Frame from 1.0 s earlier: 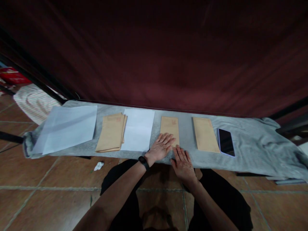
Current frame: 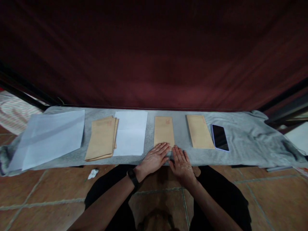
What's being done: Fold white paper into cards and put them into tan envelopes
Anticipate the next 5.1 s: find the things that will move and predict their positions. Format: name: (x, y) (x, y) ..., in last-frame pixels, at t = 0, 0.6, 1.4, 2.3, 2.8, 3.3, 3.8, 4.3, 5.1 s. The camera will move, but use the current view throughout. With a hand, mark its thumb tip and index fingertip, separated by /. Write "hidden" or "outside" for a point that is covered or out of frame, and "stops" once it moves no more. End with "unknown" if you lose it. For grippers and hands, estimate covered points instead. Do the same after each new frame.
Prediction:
left hand: (168, 158)/(171, 148) (167, 159)/(169, 147) (163, 163)/(162, 148) (165, 161)/(163, 147) (169, 139)/(167, 129) (170, 127)/(168, 120) (170, 139)/(171, 132) (169, 152)/(171, 142) (167, 162)/(167, 148)
right hand: (170, 161)/(173, 149) (166, 163)/(168, 151) (167, 163)/(172, 150) (166, 163)/(168, 149) stops

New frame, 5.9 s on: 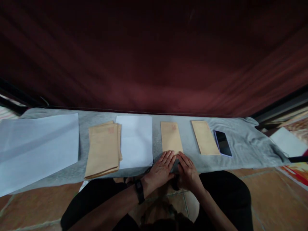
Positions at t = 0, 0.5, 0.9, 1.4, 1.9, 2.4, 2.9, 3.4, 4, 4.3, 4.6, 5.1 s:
tan envelope: (171, 137) (171, 139) (172, 139) (172, 139) (172, 138) (171, 139) (172, 138) (182, 135) (175, 140) (175, 139) stops
left hand: (175, 175)/(176, 157) (173, 177)/(172, 158) (168, 171)/(172, 157) (170, 178)/(170, 157) (168, 173)/(169, 157) (165, 160)/(166, 150) (169, 156)/(167, 147) (173, 152)/(171, 145) (166, 155)/(169, 145) (168, 156)/(171, 150) (181, 177)/(181, 159) (183, 181)/(183, 160)
right hand: (181, 167)/(175, 157) (179, 167)/(181, 155) (170, 170)/(170, 156) (177, 169)/(179, 157) (170, 169)/(171, 156) (175, 165)/(178, 154) (173, 162)/(177, 152) (185, 150)/(183, 155) (182, 159)/(177, 154) (179, 163)/(175, 152) (183, 162)/(176, 153) (179, 149)/(176, 139)

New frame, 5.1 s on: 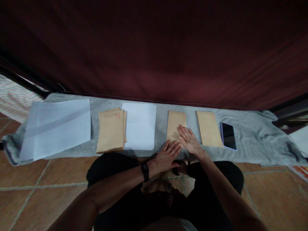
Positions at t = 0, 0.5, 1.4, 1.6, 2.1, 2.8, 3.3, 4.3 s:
left hand: (180, 166)/(183, 149) (179, 166)/(181, 148) (181, 165)/(182, 148) (180, 164)/(181, 148) (179, 163)/(181, 148) (180, 163)/(181, 148) (177, 158)/(179, 145) (186, 129)/(183, 120)
right hand: (180, 138)/(178, 129) (179, 125)/(180, 117) (177, 132)/(174, 124) (172, 126)/(170, 119) (170, 127)/(168, 120) (176, 138)/(171, 132) (179, 153)/(181, 141) (179, 153)/(180, 142)

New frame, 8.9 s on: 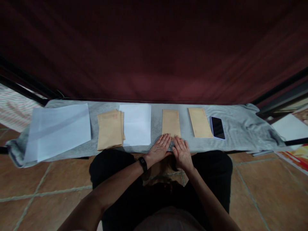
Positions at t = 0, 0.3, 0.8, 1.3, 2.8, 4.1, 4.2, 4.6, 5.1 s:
left hand: (172, 153)/(171, 139) (172, 153)/(172, 139) (172, 154)/(173, 140) (171, 154)/(171, 140) (169, 152)/(166, 137) (170, 152)/(168, 137) (171, 153)/(168, 137) (171, 152)/(168, 138) (177, 145)/(177, 134)
right hand: (174, 149)/(174, 139) (174, 149)/(175, 139) (173, 149)/(173, 139) (176, 149)/(177, 140) (178, 149)/(180, 139) (178, 135)/(181, 134) (178, 136)/(180, 137) (174, 138)/(176, 139) (174, 138)/(174, 139)

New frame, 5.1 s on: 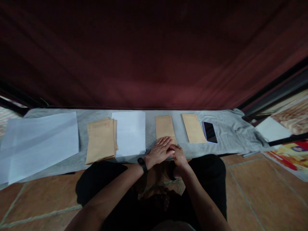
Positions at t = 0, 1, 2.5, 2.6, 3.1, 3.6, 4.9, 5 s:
tan envelope: (165, 130) (166, 131) (165, 133) (165, 133) (164, 134) (166, 134) (192, 126) (193, 127)
left hand: (173, 152)/(173, 141) (164, 133)/(164, 126) (162, 148)/(160, 145) (162, 148)/(160, 145) (161, 148)/(160, 145) (164, 148)/(161, 145) (169, 150)/(166, 148) (169, 150)/(166, 148)
right hand: (169, 145)/(170, 146) (169, 144)/(170, 147) (175, 144)/(174, 140) (172, 143)/(170, 138) (168, 134)/(168, 128) (170, 129)/(170, 124) (194, 139)/(196, 143) (195, 138)/(198, 142)

